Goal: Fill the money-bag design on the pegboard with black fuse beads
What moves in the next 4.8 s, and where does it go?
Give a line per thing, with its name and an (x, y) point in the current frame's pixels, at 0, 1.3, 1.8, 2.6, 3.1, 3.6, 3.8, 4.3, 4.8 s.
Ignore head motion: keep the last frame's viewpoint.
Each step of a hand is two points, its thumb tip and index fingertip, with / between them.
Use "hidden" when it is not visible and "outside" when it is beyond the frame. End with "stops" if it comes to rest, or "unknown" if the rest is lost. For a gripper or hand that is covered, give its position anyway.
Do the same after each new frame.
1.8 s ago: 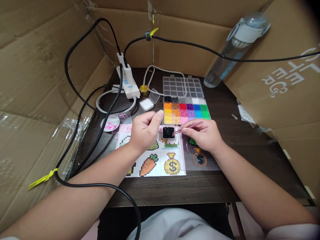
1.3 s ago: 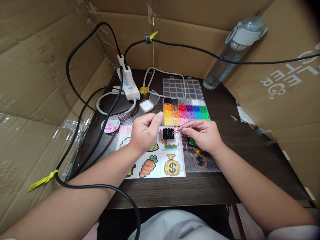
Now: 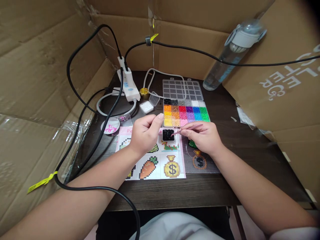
pink tweezers: (187, 129) (223, 160) stops
right hand: (180, 131)/(180, 131) (217, 160)/(217, 161) (216, 160)/(216, 161) (214, 159)/(214, 161) stops

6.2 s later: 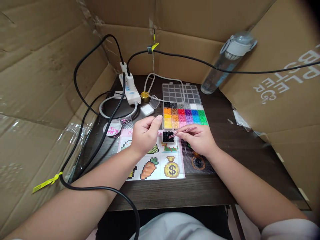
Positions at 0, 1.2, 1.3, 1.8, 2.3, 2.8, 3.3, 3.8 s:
pink tweezers: (184, 131) (183, 131) (182, 132) (182, 132) (182, 132) (202, 127) (219, 159) (217, 159)
right hand: (176, 134)/(176, 133) (176, 133)/(176, 133) (176, 134)/(175, 134) (176, 133)/(176, 133) (175, 134)/(175, 134) (194, 129)/(195, 129) (213, 159)/(212, 159) (211, 160)/(211, 160)

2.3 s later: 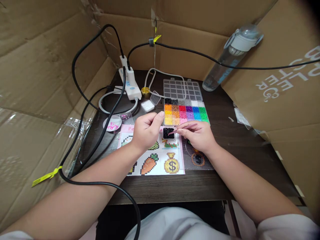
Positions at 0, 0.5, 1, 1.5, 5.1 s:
pink tweezers: (183, 128) (204, 123) (218, 155) (217, 156) (228, 112)
right hand: (176, 130)/(176, 130) (195, 125)/(196, 125) (213, 155)/(212, 156) (211, 157)/(210, 157) (227, 107)/(228, 106)

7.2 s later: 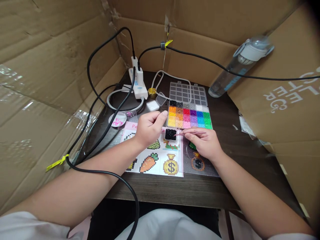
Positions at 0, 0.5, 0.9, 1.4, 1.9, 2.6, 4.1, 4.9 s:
pink tweezers: (191, 133) (202, 127) (219, 124) (230, 141) (225, 156) (223, 163) stops
right hand: (184, 134)/(181, 133) (199, 126)/(197, 125) (217, 122)/(214, 123) (231, 141)/(231, 140) (225, 157)/(224, 155) (219, 163)/(217, 163) stops

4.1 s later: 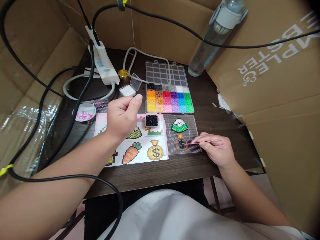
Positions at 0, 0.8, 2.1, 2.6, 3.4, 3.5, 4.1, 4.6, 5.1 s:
pink tweezers: (202, 142) (203, 141) (168, 118) (168, 118) (179, 113) (194, 110) (205, 145) stops
right hand: (199, 143)/(195, 143) (200, 142)/(196, 142) (161, 118)/(158, 119) (161, 119)/(158, 119) (172, 112)/(170, 112) (185, 113)/(183, 112) (202, 145)/(198, 145) (200, 146)/(196, 147) (200, 147)/(196, 147)

